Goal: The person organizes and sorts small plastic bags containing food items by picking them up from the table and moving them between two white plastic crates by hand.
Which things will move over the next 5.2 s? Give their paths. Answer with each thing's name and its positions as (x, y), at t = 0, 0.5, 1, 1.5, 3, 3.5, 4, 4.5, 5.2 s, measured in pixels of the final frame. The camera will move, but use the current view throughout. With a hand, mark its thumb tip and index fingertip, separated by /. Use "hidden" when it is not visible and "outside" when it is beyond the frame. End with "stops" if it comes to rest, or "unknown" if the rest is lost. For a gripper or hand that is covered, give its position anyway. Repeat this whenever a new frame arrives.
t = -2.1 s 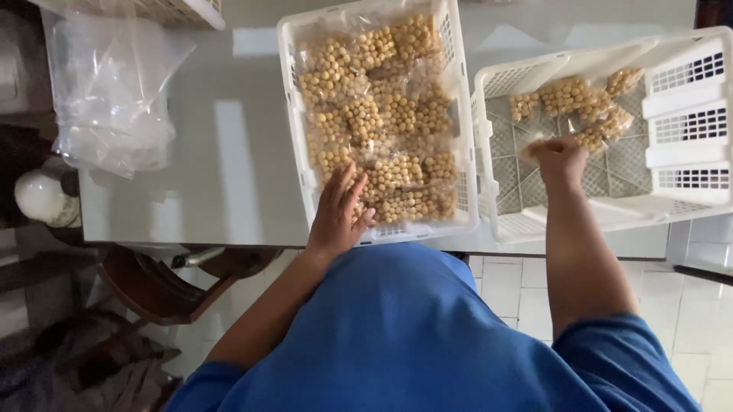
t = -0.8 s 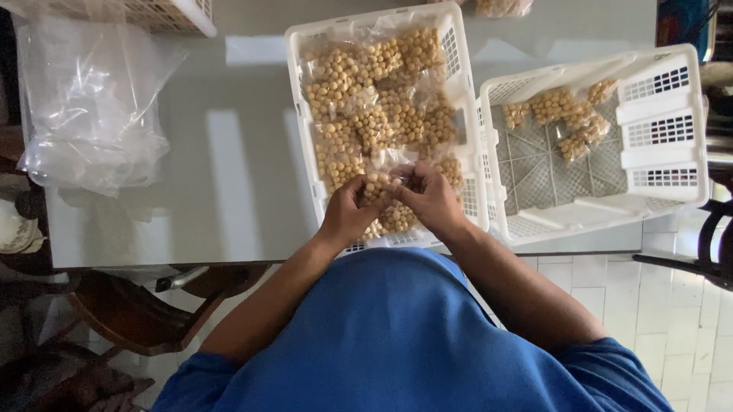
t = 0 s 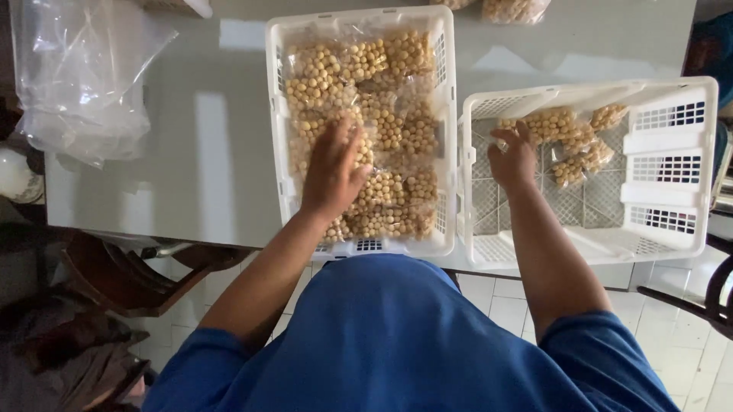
small clear bag of round snacks: (507, 126) (511, 147) (419, 207) (340, 211) (362, 156) (356, 156) stops
small clear bag of round snacks: (557, 122) (557, 122) (557, 122) (557, 122) (557, 122) (557, 122) (553, 127) (484, 192) (342, 223)
left hand: (369, 160)/(364, 125) (385, 189)/(374, 145) (385, 228)/(393, 204) (327, 226)/(328, 215) (347, 146)/(330, 111) (393, 198)/(398, 160) (393, 200)/(383, 161) (411, 212)/(421, 192) (346, 235)/(345, 229)
right hand: (490, 146)/(493, 131) (497, 152)/(508, 140) (427, 204)/(427, 197) (345, 211)/(353, 207) (401, 180)/(409, 165) (544, 144)/(552, 134) (550, 140)/(553, 131) (507, 199)/(495, 197) (346, 223)/(353, 217)

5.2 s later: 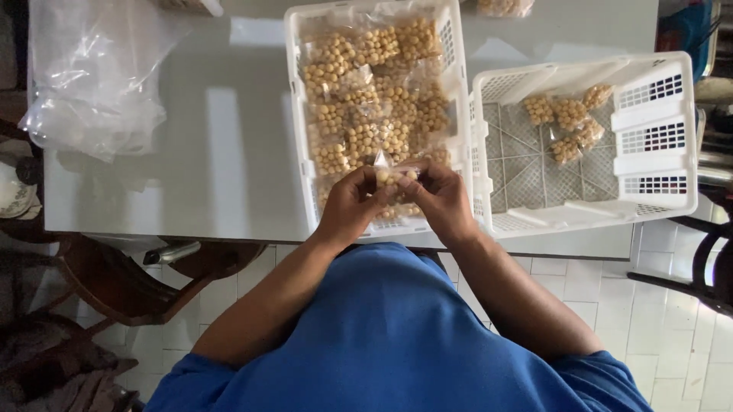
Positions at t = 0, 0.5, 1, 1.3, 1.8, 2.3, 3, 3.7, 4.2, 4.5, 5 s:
small clear bag of round snacks: (389, 176) (371, 179) (385, 173) (397, 166) (409, 165) (409, 159) (386, 164) (404, 165) (435, 148) (404, 118) (397, 114)
left hand: (395, 186)/(390, 184) (375, 190)/(372, 183) (381, 183)/(376, 170) (397, 180)/(392, 173) (415, 172)/(408, 170) (416, 175)/(404, 174) (391, 183)/(384, 184) (415, 178)/(404, 179) (443, 156)/(426, 150) (420, 141)/(411, 105) (433, 163)/(416, 128)
right hand: (394, 174)/(397, 172) (387, 176)/(389, 164) (378, 186)/(389, 182) (401, 176)/(404, 176) (418, 170)/(419, 157) (419, 162)/(420, 160) (394, 176)/(399, 177) (411, 173)/(417, 177) (467, 156)/(470, 143) (546, 134)/(548, 124) (553, 130)/(573, 105)

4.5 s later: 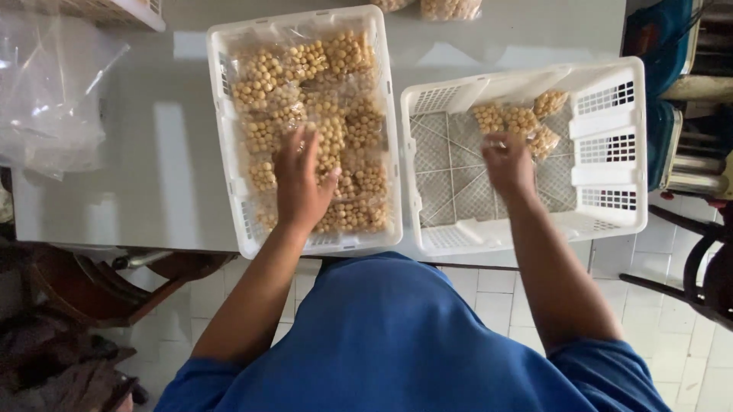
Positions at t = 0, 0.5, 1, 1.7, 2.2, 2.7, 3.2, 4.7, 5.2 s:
small clear bag of round snacks: (520, 120) (515, 122) (477, 144) (313, 209) (247, 222) (228, 222) (222, 226) (353, 165) (365, 167)
left hand: (337, 165)/(319, 132) (359, 184)/(340, 149) (389, 201)/(382, 161) (303, 228)/(309, 212) (238, 237)/(245, 233) (210, 235)/(221, 235) (209, 244)/(219, 235) (364, 186)/(360, 158) (369, 196)/(369, 166)
right hand: (483, 151)/(486, 139) (505, 140)/(527, 114) (478, 159)/(495, 135) (305, 212)/(327, 220) (245, 226)/(254, 229) (224, 231)/(239, 207) (205, 239)/(220, 211) (470, 193)/(472, 181) (471, 155)/(466, 143)

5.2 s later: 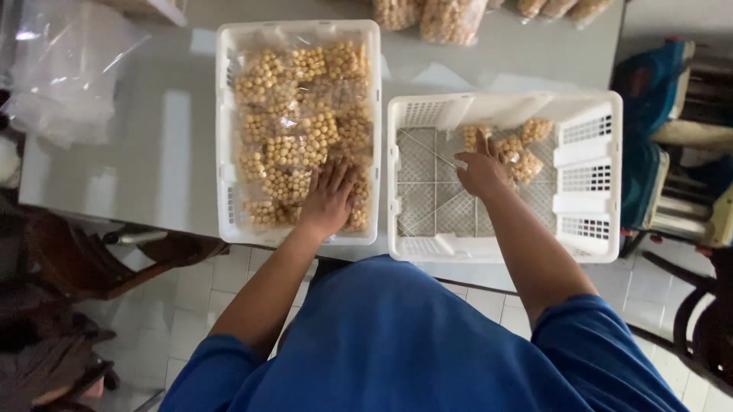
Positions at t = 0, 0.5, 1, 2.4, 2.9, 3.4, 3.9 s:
small clear bag of round snacks: (474, 137) (471, 142) (419, 184) (406, 189) (403, 191) (389, 185) (338, 161)
left hand: (354, 195)/(357, 167) (363, 195)/(352, 158) (421, 203)/(414, 191) (402, 196)/(399, 193) (404, 201)/(397, 190) (396, 188)/(387, 183) (343, 173)/(332, 141)
right hand: (458, 169)/(456, 158) (466, 154)/(472, 138) (420, 196)/(431, 164) (406, 196)/(410, 181) (395, 202)/(399, 187) (398, 203)/(401, 180) (520, 172)/(529, 158)

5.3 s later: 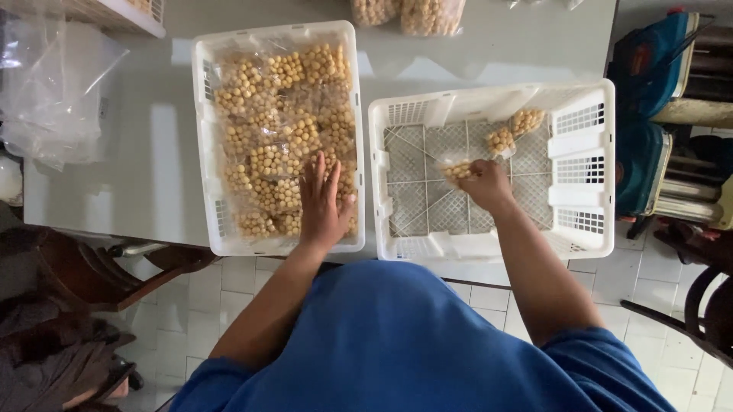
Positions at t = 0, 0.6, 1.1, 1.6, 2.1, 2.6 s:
small clear bag of round snacks: (455, 172) (324, 216) (207, 227) (111, 258) (108, 235) (105, 214)
small clear bag of round snacks: (467, 171) (359, 201) (295, 205) (254, 220) (282, 203) (287, 135)
left hand: (352, 195)/(341, 161) (344, 202)/(340, 193) (275, 211)/(275, 215) (243, 224)/(238, 228) (236, 211)/(245, 206) (237, 206)/(243, 192)
right hand: (454, 186)/(466, 175) (366, 213)/(374, 204) (315, 210)/(322, 192) (273, 210)/(281, 209) (294, 203)/(304, 190) (311, 132)/(338, 113)

